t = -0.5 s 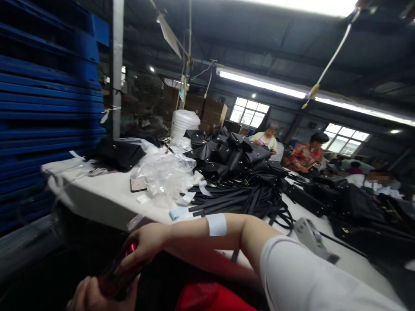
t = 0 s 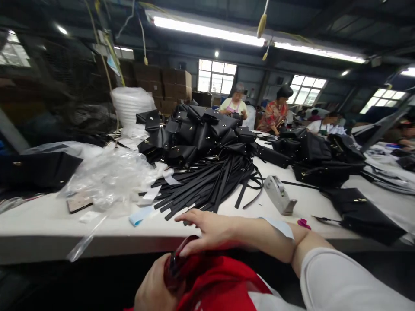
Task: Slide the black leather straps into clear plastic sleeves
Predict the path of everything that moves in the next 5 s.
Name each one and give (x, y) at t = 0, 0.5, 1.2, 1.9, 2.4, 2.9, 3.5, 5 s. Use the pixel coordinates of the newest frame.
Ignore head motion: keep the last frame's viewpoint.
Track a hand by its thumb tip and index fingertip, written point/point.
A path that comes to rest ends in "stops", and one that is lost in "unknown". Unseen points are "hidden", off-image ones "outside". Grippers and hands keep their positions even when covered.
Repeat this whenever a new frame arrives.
red thermos bottle: (172, 275) (187, 277) (240, 245) (294, 236) (301, 231) (298, 229) (295, 227) (289, 224)
shiny red thermos cap: (187, 248) (219, 242) (239, 216) stops
white thermos stopper: hidden (204, 260) (253, 224) (320, 224) (349, 233) (355, 249) (352, 254) (345, 255)
left hand: (177, 274)/(172, 258) (185, 299)/(198, 273) (244, 260)/(241, 243) (297, 246)/(292, 236) (305, 239)/(304, 234) unknown
right hand: (186, 265)/(177, 235) (230, 256)/(219, 254) (245, 232)/(248, 226) (321, 234)/(309, 219) (351, 243)/(347, 227) (360, 255)/(352, 245) (354, 258)/(348, 249) (349, 259)/(340, 250)

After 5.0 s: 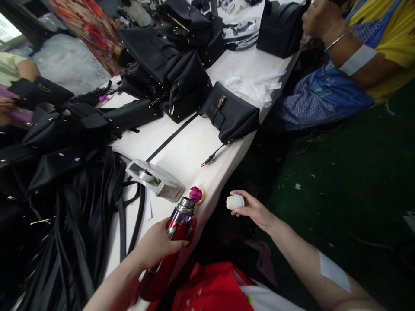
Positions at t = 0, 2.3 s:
red thermos bottle: (168, 249) outside
white thermos stopper: (235, 202) outside
left hand: (185, 241)/(179, 231) outside
right hand: (237, 210)/(232, 194) outside

